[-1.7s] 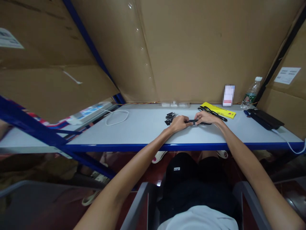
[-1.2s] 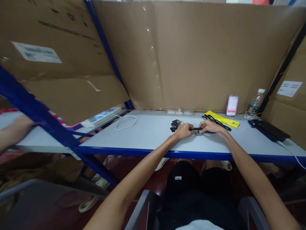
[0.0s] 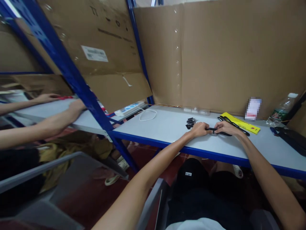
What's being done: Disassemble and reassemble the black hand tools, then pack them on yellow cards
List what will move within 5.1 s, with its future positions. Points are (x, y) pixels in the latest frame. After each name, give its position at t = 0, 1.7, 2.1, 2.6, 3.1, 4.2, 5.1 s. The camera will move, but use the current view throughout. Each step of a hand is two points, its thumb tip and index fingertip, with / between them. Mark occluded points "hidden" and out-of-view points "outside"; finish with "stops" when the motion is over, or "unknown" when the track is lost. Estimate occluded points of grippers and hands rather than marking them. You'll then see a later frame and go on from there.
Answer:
small black tool part: hidden (202, 109) (220, 126) (218, 128) (224, 125) (216, 130) hidden
right hand: (215, 132)/(214, 131) (195, 119)/(199, 116) (219, 127)/(222, 127) (217, 129)/(218, 130) (223, 124)/(224, 125) (214, 130)/(214, 130) (214, 134)/(214, 130)

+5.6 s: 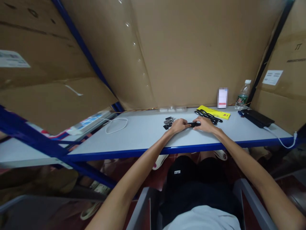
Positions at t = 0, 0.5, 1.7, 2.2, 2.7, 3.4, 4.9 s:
left hand: (191, 125)/(187, 129) (191, 125)/(186, 129) (190, 123)/(189, 122) unknown
right hand: (194, 129)/(192, 123) (194, 127)/(192, 127) (173, 118)/(171, 118) (172, 118)/(170, 119) (194, 121)/(194, 122) (192, 123)/(192, 124) (192, 124)/(193, 123)

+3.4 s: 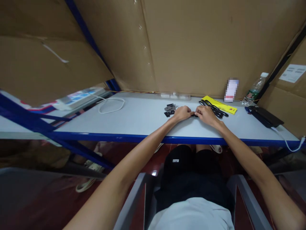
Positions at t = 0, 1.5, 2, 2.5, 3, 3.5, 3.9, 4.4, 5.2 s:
right hand: (195, 115)/(195, 116) (196, 116)/(197, 115) (198, 110)/(198, 112) (196, 114)/(197, 115) (199, 110)/(202, 117) (197, 115)/(196, 113) (196, 112)/(201, 118) stops

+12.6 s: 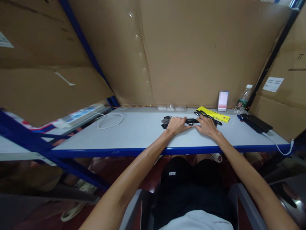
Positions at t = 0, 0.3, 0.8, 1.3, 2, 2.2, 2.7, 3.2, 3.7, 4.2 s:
right hand: (195, 125)/(196, 121) (196, 123)/(196, 120) (194, 121)/(194, 122) (196, 123)/(194, 124) (193, 126)/(194, 127) (192, 126)/(194, 124) (193, 123)/(193, 127) (202, 118)/(200, 119) (201, 121)/(198, 120) (192, 121)/(192, 122)

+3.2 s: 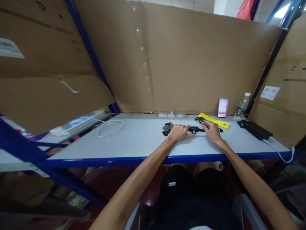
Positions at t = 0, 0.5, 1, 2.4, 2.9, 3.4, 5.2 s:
right hand: (203, 125)/(201, 126) (202, 128)/(199, 127) (193, 128)/(193, 129) (195, 135)/(196, 133) (194, 134)/(196, 133) (194, 130)/(192, 130) (187, 133)/(190, 134)

